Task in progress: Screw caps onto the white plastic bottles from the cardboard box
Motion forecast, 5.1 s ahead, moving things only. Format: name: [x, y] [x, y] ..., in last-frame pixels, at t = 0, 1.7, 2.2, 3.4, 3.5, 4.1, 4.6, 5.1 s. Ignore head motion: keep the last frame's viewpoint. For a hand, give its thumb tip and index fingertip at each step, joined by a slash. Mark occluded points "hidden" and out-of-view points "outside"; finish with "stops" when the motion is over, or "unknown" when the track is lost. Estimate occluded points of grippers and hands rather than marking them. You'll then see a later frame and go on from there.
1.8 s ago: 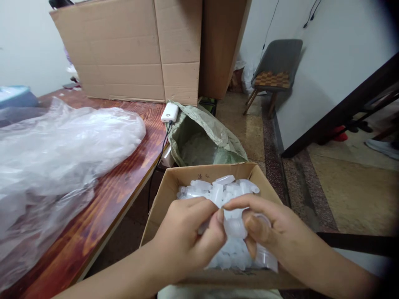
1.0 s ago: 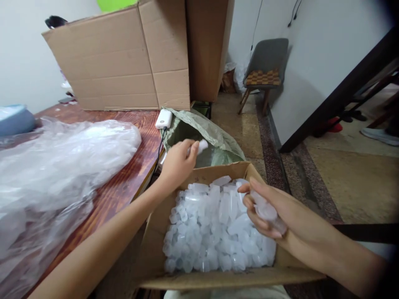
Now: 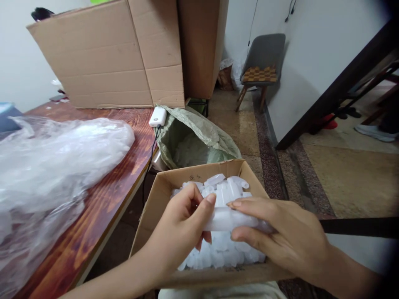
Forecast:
white plastic bottle: [219, 220] [199, 246] [191, 146] hidden hidden hidden hidden hidden
white plastic bottle: hidden hidden hidden [214, 226] [210, 228] [183, 143] hidden hidden
handful of translucent caps: [262, 224] hidden [241, 207] hidden hidden [232, 206] [237, 198] [234, 200]
left hand: [218, 191]/[204, 212] [202, 209]/[182, 244] [193, 149]/[187, 148] [209, 207]/[213, 219] [204, 205]/[207, 219] [188, 146]/[181, 137] [190, 192]/[194, 191] [208, 192]/[205, 190]
right hand: [238, 233]/[236, 215] [235, 290]/[220, 221] [221, 193]/[220, 194] unknown

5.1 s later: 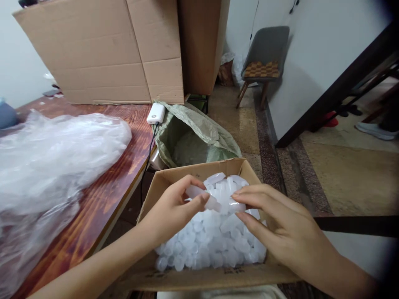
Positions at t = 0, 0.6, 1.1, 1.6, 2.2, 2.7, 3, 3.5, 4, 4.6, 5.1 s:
white plastic bottle: [202, 198] [221, 228] [220, 228] hidden hidden hidden hidden hidden hidden hidden hidden
white plastic bottle: hidden hidden hidden hidden hidden [191, 196] [188, 202] [199, 222] [191, 214] [193, 231] [183, 227]
handful of translucent caps: [237, 205] [243, 232] [243, 231] hidden hidden hidden hidden hidden hidden hidden hidden
handful of translucent caps: hidden hidden hidden hidden [211, 206] [230, 199] [223, 193] [226, 202] [223, 212] [222, 230] [223, 218]
left hand: [209, 195]/[206, 192] [218, 202]/[215, 228] [213, 209]/[215, 233] [199, 164]/[197, 161] [216, 184]/[212, 181] [189, 195]/[191, 191] [183, 201]/[185, 197] [197, 221]/[189, 225] [191, 209]/[187, 214] [197, 236]/[203, 228] [189, 231]/[195, 224]
right hand: [242, 211]/[233, 204] [249, 252]/[233, 227] [234, 249]/[234, 243] [197, 237]/[184, 223] [206, 219]/[195, 210] [216, 187]/[211, 188] [209, 201]/[208, 198] [217, 204]/[219, 199] [218, 214]/[217, 213] [215, 236]/[206, 235] [221, 192]/[216, 199]

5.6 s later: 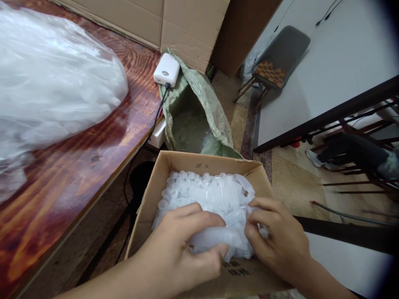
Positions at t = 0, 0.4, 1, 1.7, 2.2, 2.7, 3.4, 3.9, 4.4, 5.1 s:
white plastic bottle: [212, 239] [209, 239] [217, 250] [252, 235] hidden hidden hidden hidden hidden hidden
white plastic bottle: hidden hidden hidden hidden hidden hidden [320, 246] [318, 262] [338, 272] [235, 123]
white plastic bottle: hidden hidden hidden hidden hidden hidden [282, 214] [287, 220] [313, 221] [225, 101]
handful of translucent caps: [257, 224] hidden hidden [268, 248] [332, 239] [355, 248] [363, 259] hidden hidden [293, 215]
left hand: [219, 248]/[226, 237] [221, 247]/[226, 233] [211, 219]/[193, 245] [257, 250]/[260, 230] [242, 178]/[225, 169] [222, 195]/[224, 182] [307, 221]/[279, 198] [305, 218]/[288, 201] [330, 215]/[305, 191] [233, 112]/[219, 94]
right hand: [251, 219]/[248, 223] [242, 247]/[230, 234] [252, 253]/[226, 235] [245, 210]/[236, 236] [330, 210]/[303, 221] [351, 218]/[315, 220] [353, 265]/[321, 231] [354, 274]/[298, 268] outside/[308, 258] [288, 210]/[269, 204]

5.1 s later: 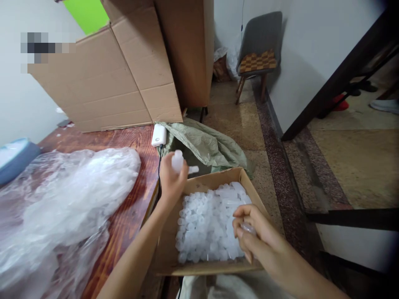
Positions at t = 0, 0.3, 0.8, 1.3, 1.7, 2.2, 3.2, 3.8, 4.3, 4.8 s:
white plastic bottle: [178, 162] [180, 190] [213, 231] [214, 229] [212, 231] [219, 221] [207, 185] [221, 254] [224, 279] [221, 287]
white plastic bottle: hidden [189, 203] [237, 258] [222, 272] [219, 274] hidden hidden hidden hidden hidden
handful of translucent caps: [247, 228] [256, 236] [267, 260] [265, 261] [264, 262] [262, 263] [258, 222] hidden hidden hidden
left hand: [185, 166]/[173, 160] [195, 191]/[188, 188] [237, 248]/[225, 238] [229, 240]/[223, 235] [231, 250]/[222, 236] [237, 239]/[217, 211] [214, 188]/[205, 178] [245, 280]/[238, 263] [228, 262]/[219, 294] [210, 279]/[217, 286]
right hand: [237, 226]/[232, 223] [242, 235]/[241, 239] [250, 284]/[236, 253] [246, 283]/[228, 266] outside/[236, 251] [237, 213]/[237, 261] [246, 222]/[242, 221] [254, 266]/[240, 260] outside/[230, 273] [227, 296]/[231, 293]

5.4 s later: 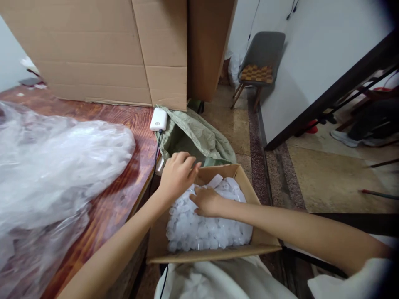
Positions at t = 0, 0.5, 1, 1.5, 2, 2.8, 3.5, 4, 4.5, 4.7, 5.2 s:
white plastic bottle: hidden hidden hidden [213, 216] [215, 240] [216, 242] [233, 249] hidden hidden hidden hidden
white plastic bottle: hidden hidden hidden hidden hidden hidden hidden hidden hidden [233, 232] [244, 258]
handful of translucent caps: hidden hidden [238, 206] [240, 221] hidden hidden hidden hidden [269, 257] [283, 241] hidden
left hand: [198, 164]/[194, 162] [217, 189]/[216, 184] [212, 192]/[214, 189] [204, 206]/[200, 218] [211, 209]/[209, 237] [209, 216]/[199, 248] [219, 232]/[218, 261] [195, 163]/[190, 150] [213, 220]/[210, 214] [229, 236]/[232, 226] [241, 234]/[228, 262]
right hand: [193, 209]/[191, 199] [193, 215]/[193, 209] [232, 191]/[220, 195] [231, 226]/[219, 209] [233, 241]/[227, 245] [255, 274]/[228, 234] [249, 251]/[236, 243] unknown

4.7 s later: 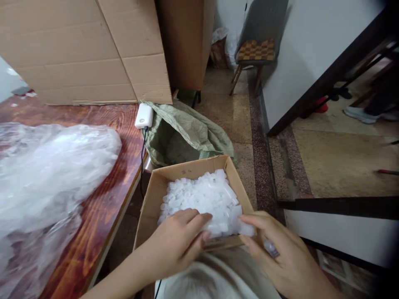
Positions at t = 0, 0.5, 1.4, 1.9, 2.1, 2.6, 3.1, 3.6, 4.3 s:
white plastic bottle: [212, 228] [214, 257] [214, 261] [214, 257] [218, 251] hidden hidden hidden hidden
white plastic bottle: hidden hidden hidden hidden hidden hidden hidden [216, 241] [203, 265]
handful of translucent caps: [259, 238] hidden hidden hidden hidden [278, 230] [259, 225] [235, 239] [221, 271]
left hand: [206, 233]/[212, 222] [215, 232]/[200, 260] [211, 234]/[193, 262] [209, 230]/[193, 259] [204, 236]/[198, 256] [219, 203]/[233, 203] [215, 224]/[220, 216] [208, 238]/[221, 235] [195, 243]/[203, 265]
right hand: [246, 238]/[237, 224] [235, 275]/[231, 256] [231, 272]/[232, 268] [226, 252]/[235, 274] [224, 239]/[241, 265] [281, 228]/[265, 226] [265, 232]/[255, 220] [262, 238]/[250, 237] outside/[218, 247]

